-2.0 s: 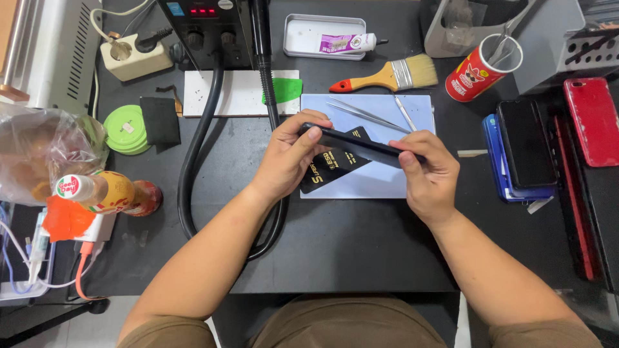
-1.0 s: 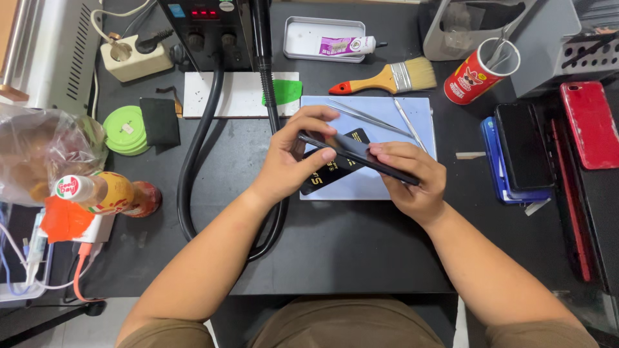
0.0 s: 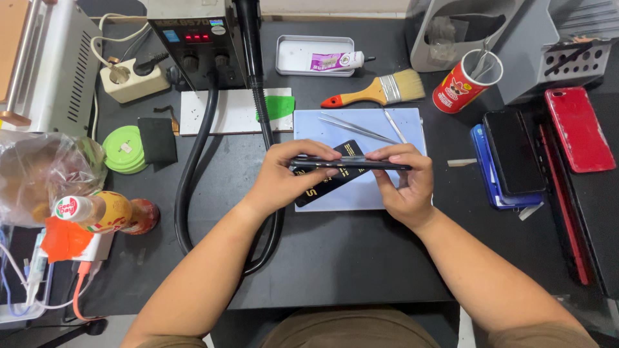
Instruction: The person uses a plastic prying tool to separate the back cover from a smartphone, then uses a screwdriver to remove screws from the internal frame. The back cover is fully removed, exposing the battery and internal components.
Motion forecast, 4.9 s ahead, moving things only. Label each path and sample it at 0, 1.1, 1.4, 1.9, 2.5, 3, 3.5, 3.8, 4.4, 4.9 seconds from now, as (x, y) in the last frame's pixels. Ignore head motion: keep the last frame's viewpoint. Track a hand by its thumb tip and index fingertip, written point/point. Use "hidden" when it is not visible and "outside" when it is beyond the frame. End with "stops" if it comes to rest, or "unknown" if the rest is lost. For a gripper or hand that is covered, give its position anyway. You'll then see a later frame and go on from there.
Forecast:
black smartphone: (350, 164) (346, 175) (345, 176) (341, 164) (343, 161) (349, 164) (346, 163) (342, 159) (334, 141) (335, 149)
left hand: (332, 175)/(332, 160) (331, 178)/(334, 165) (337, 178)/(337, 164) (326, 176)/(318, 130) (322, 169)/(316, 158) (312, 164)/(326, 151) (292, 154)/(315, 144) (288, 143)/(300, 107) (298, 148)/(303, 118) (304, 157)/(307, 123)
right hand: (372, 169)/(394, 158) (364, 178)/(370, 171) (357, 179)/(360, 163) (359, 190)/(357, 162) (405, 162)/(417, 143) (368, 171)/(373, 160) (364, 169)/(372, 161) (361, 175)/(367, 166) (374, 267)/(395, 264) (376, 273)/(383, 254)

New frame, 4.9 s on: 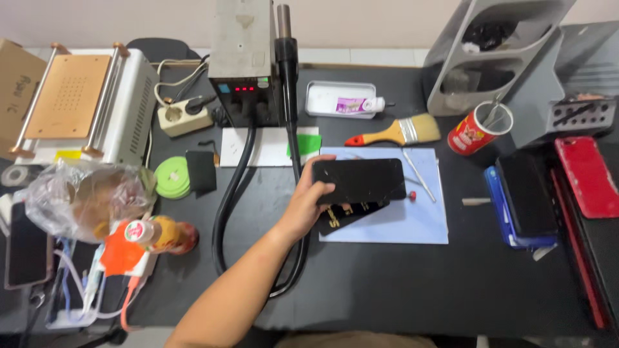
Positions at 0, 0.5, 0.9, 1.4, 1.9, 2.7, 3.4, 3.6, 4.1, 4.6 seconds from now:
black smartphone: (358, 181) (356, 181) (356, 182) (358, 183) (353, 182) (364, 196) (357, 206) (356, 214) (426, 189) (458, 187)
left hand: (330, 187)/(333, 158) (325, 188)/(329, 158) (324, 188)/(328, 158) (325, 189)/(330, 160) (321, 189)/(325, 158) (343, 206)/(355, 192) (347, 211)/(353, 201) (348, 204)/(354, 199) (342, 191)/(347, 165) (357, 209)/(358, 190)
right hand: (395, 301)/(402, 282) (404, 301)/(412, 287) (403, 303)/(410, 294) (405, 299)/(412, 295) (415, 314)/(421, 314) (431, 258)/(446, 242) (374, 215)/(377, 202) (361, 233)/(364, 199) (416, 220)/(433, 187) (439, 209)/(466, 184)

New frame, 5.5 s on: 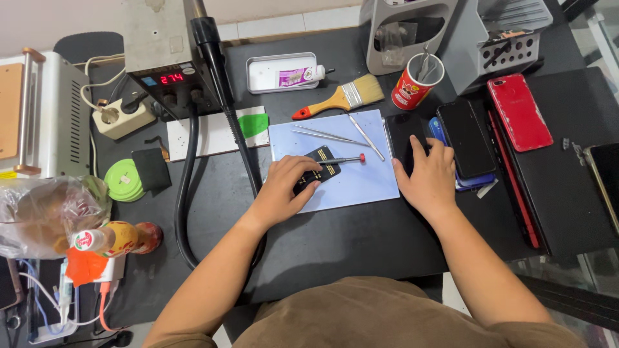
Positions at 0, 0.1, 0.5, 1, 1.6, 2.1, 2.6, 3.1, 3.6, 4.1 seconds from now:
left hand: (316, 185)/(317, 170) (317, 186)/(318, 170) (315, 187)/(316, 172) (317, 188)/(318, 172) (317, 187)/(319, 173) (317, 186)/(318, 173) (317, 186)/(322, 172) (280, 161)/(341, 161) (215, 168)/(295, 130) (286, 174)/(290, 152)
right hand: (394, 164)/(414, 138) (394, 163)/(414, 136) (398, 163)/(415, 139) (401, 163)/(417, 139) (399, 175)/(398, 160) (399, 179)/(399, 163) (385, 182)/(382, 169) (295, 259)/(279, 220) (274, 283)/(254, 211) (376, 153)/(396, 120)

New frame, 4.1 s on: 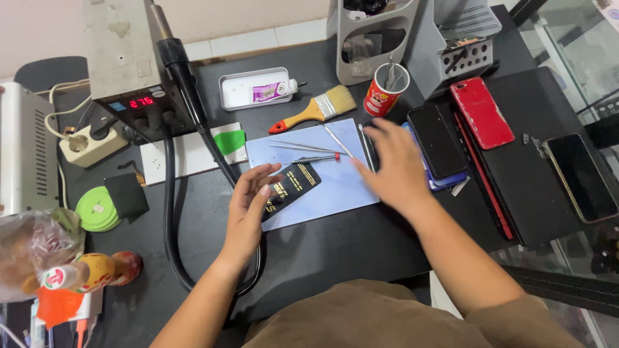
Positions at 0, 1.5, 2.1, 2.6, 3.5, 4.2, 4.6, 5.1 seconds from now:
black smartphone with dark gray back: (436, 141) (365, 169) (279, 198) (288, 216) (245, 185) (243, 184) (246, 180) (250, 180)
black plastic sheet with gold lettering: (288, 189) (288, 189) (288, 189) (288, 189) (283, 189) (310, 201) (348, 166) (342, 164)
left hand: (268, 189)/(271, 167) (290, 196)/(285, 180) (288, 195)/(304, 181) (290, 229)/(315, 221) (246, 184)/(245, 167) (237, 176)/(243, 163) (242, 175)/(246, 166) (250, 175)/(252, 165)
right hand: (354, 161)/(369, 128) (377, 181)/(352, 163) (294, 228)/(282, 191) (303, 203)/(290, 178) (297, 207)/(293, 179) (328, 203)/(321, 195) (348, 173)/(353, 169) (342, 179)/(342, 162)

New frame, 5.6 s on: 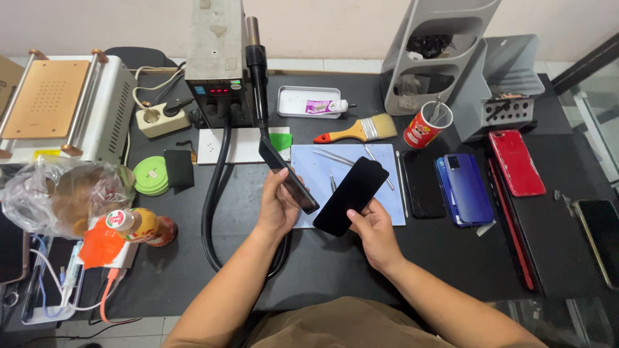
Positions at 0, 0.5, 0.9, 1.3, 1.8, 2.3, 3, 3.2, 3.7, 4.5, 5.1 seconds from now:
black smartphone with dark gray back: (288, 176) (292, 177) (299, 155) stops
black plastic sheet with gold lettering: (351, 196) (397, 185) (389, 173) (371, 162) (362, 150) (358, 148) (357, 150) (358, 151) (367, 158) stops
left hand: (283, 171)/(287, 170) (289, 173)/(293, 164) (303, 158)/(299, 144) (300, 152)/(295, 145) (298, 151)/(295, 142) (301, 153)/(295, 143) (309, 156)/(298, 139) stops
right hand: (352, 211)/(348, 200) (388, 196)/(389, 187) (358, 183)/(360, 175) (343, 171)/(339, 163) (330, 176)/(331, 170) (330, 176)/(332, 173) (331, 177)/(334, 170) (331, 177)/(335, 171) (333, 178)/(341, 163) (334, 177)/(341, 168) (334, 177)/(342, 169)

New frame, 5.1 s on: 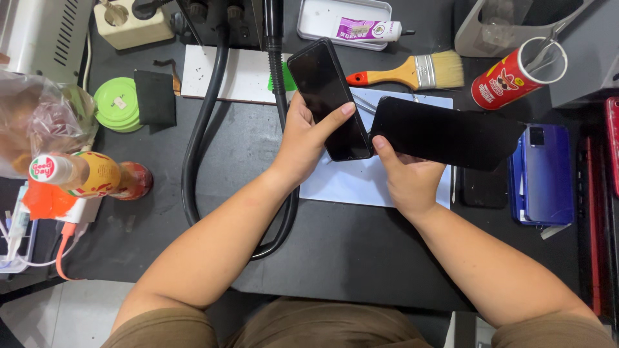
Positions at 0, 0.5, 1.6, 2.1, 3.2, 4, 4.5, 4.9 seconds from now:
black smartphone with dark gray back: (331, 100) (330, 99) (329, 100) (331, 104) (342, 116) (349, 122) (359, 133) (356, 131)
black plastic sheet with gold lettering: (448, 133) (450, 144) (409, 179) (408, 194) (403, 193) (413, 186) (419, 186) (457, 148)
left hand: (348, 107)/(335, 86) (349, 109)/(333, 85) (351, 111)/(326, 79) (352, 112)/(330, 83) (360, 125)/(337, 96) (369, 133)/(347, 102) (378, 140)/(359, 112) (387, 149)/(351, 112)
right hand: (377, 142)/(389, 133) (377, 144)/(389, 131) (372, 144)/(381, 147) (376, 145)/(388, 148) (378, 153)/(393, 149) (384, 139)/(400, 145) (391, 130)/(405, 137) (386, 129)/(396, 117)

